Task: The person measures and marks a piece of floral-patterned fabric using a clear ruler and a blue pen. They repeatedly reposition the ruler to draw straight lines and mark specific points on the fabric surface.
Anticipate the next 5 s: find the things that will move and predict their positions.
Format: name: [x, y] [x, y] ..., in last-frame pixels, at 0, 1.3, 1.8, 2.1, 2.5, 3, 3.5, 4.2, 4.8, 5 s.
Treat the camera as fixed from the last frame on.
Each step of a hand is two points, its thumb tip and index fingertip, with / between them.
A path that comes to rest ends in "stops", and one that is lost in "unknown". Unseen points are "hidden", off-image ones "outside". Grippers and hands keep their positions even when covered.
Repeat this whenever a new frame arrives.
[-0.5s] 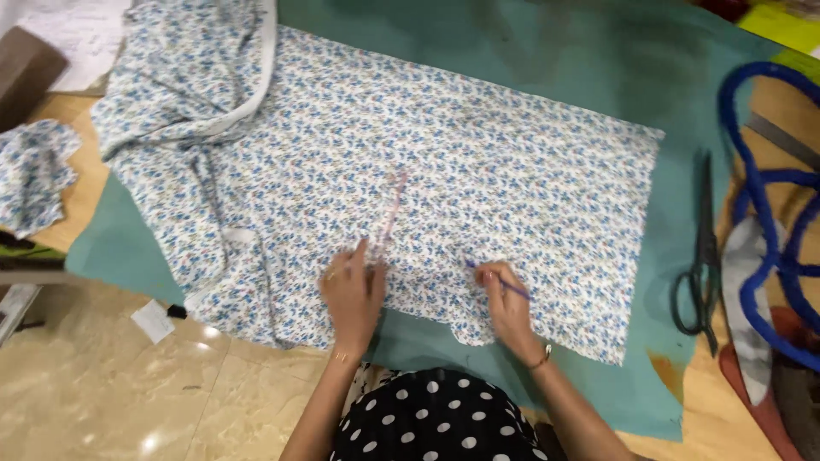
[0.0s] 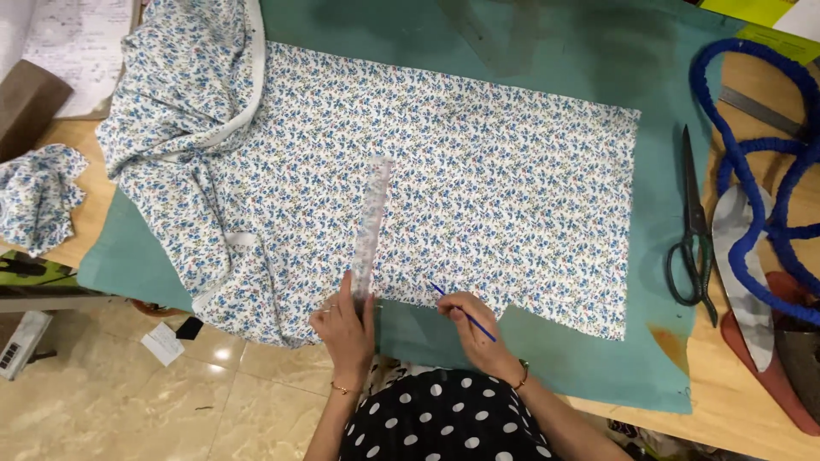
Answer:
clear ruler: [372, 230] [431, 187] [430, 181] [424, 181] stops
blue pen: [464, 314] [555, 211] [554, 200] [554, 201] [555, 203] [505, 182] [410, 155] [488, 165] [421, 156] [505, 163]
left hand: [369, 296]/[344, 273] [372, 193]/[352, 181] [399, 204]/[381, 181] [399, 205]/[382, 180] [399, 206]/[382, 179] [423, 207]/[402, 183] [458, 230]/[434, 192] [462, 235]/[442, 186] stops
right hand: [453, 308]/[443, 306] [528, 219]/[545, 216] [525, 212]/[541, 207] [527, 209]/[541, 204] [528, 210]/[543, 204] [496, 179]/[482, 181] [404, 158]/[401, 159] [477, 166]/[479, 172] [418, 158]/[421, 166] [497, 164]/[497, 172]

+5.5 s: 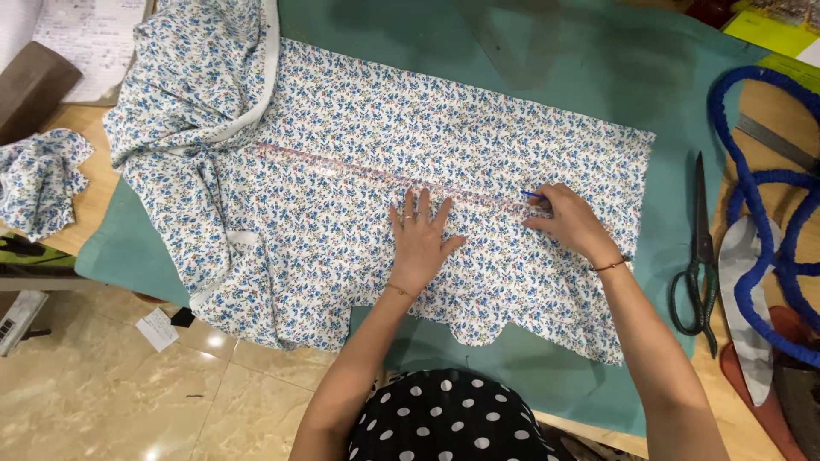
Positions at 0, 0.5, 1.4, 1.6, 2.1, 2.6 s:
clear ruler: [436, 188] [397, 213] [383, 194] [386, 197] [393, 192] [394, 191]
blue pen: [537, 197] [535, 243] [441, 324] [437, 327] [426, 342] [426, 341]
left hand: [463, 240]/[448, 199] [410, 255]/[394, 233] [372, 301]/[355, 278] [376, 299]/[358, 275] [377, 292]/[361, 268] [376, 288]/[361, 267]
right hand: [523, 225]/[536, 204] [513, 253]/[512, 257] [433, 325]/[425, 317] [430, 328]/[424, 321] [420, 343]/[416, 334] [421, 340]/[417, 333]

